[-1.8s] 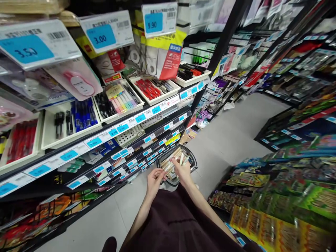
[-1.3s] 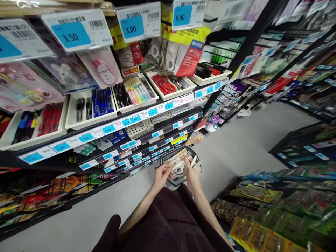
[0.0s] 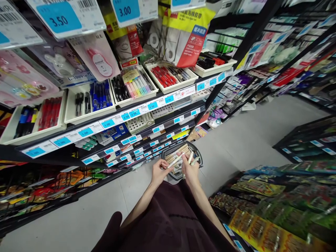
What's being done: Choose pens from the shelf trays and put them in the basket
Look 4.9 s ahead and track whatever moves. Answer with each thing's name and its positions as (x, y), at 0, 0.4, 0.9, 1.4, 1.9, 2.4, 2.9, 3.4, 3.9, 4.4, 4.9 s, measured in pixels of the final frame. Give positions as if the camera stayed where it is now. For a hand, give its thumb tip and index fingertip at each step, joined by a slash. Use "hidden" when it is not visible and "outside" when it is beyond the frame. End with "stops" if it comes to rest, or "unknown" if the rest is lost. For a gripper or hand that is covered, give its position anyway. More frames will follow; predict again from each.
white pen: (175, 162) (177, 165) (174, 168) (170, 154) (150, 144) (133, 134) (134, 123) hidden hidden hidden hidden
white pen with green print: (190, 158) (191, 159) (191, 158) (190, 160) (190, 160) (187, 161) (189, 162) (187, 167) (193, 166) (190, 165) (190, 165)
left hand: (173, 168)/(168, 165) (176, 169)/(175, 168) (177, 170)/(177, 167) (171, 163)/(169, 159) (156, 152)/(155, 149) (143, 137)/(139, 135) (140, 123)/(139, 123) (142, 120)/(140, 117) (143, 120)/(138, 116) (139, 117)/(138, 115) (138, 115)/(139, 115)
right hand: (183, 155)/(181, 153) (183, 155)/(185, 155) (182, 155)/(184, 155) (183, 155)/(182, 154) (183, 156)/(182, 157) (181, 158)/(181, 158) (182, 159)/(183, 159) (190, 159)/(185, 159) (195, 159)/(191, 159) (193, 159)/(188, 158) (191, 158)/(186, 156)

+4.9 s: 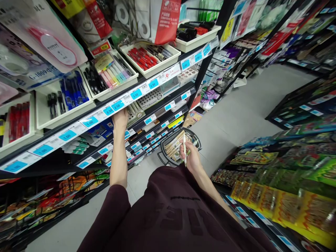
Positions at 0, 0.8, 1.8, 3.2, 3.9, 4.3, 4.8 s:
white pen with green print: (185, 150) (183, 152) (165, 152) (151, 150) (164, 152) (165, 151) (125, 124)
left hand: (124, 109)/(126, 109) (155, 136)/(157, 133) (160, 147)/(159, 145) (148, 145)/(147, 140) (162, 147)/(161, 140) (163, 147)/(162, 139) (125, 125)/(120, 122)
right hand: (186, 142)/(180, 142) (182, 143)/(179, 143) (166, 159)/(166, 161) unknown

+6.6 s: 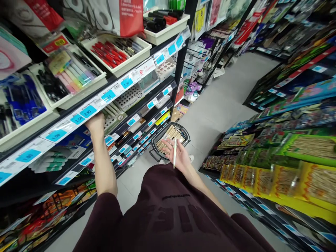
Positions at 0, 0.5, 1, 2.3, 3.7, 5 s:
white pen: (175, 152) (174, 149) (175, 150) (198, 157) (199, 132) (184, 150)
right hand: (177, 140)/(167, 139) (176, 137)/(167, 136) (177, 137)/(169, 136) (206, 141)/(204, 142) (199, 129)/(194, 131) (182, 137)/(184, 137)

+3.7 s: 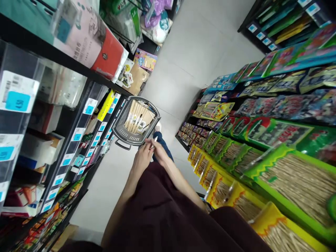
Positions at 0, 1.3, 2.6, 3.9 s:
white pen: (153, 142) (149, 143) (138, 140) (142, 143)
left hand: (152, 148)/(153, 143) (150, 142)/(152, 144) (140, 138)/(142, 139) (144, 141)/(145, 142)
right hand: (152, 139)/(147, 140) (150, 114)/(152, 113) (139, 118)/(139, 120) (137, 103)/(142, 105)

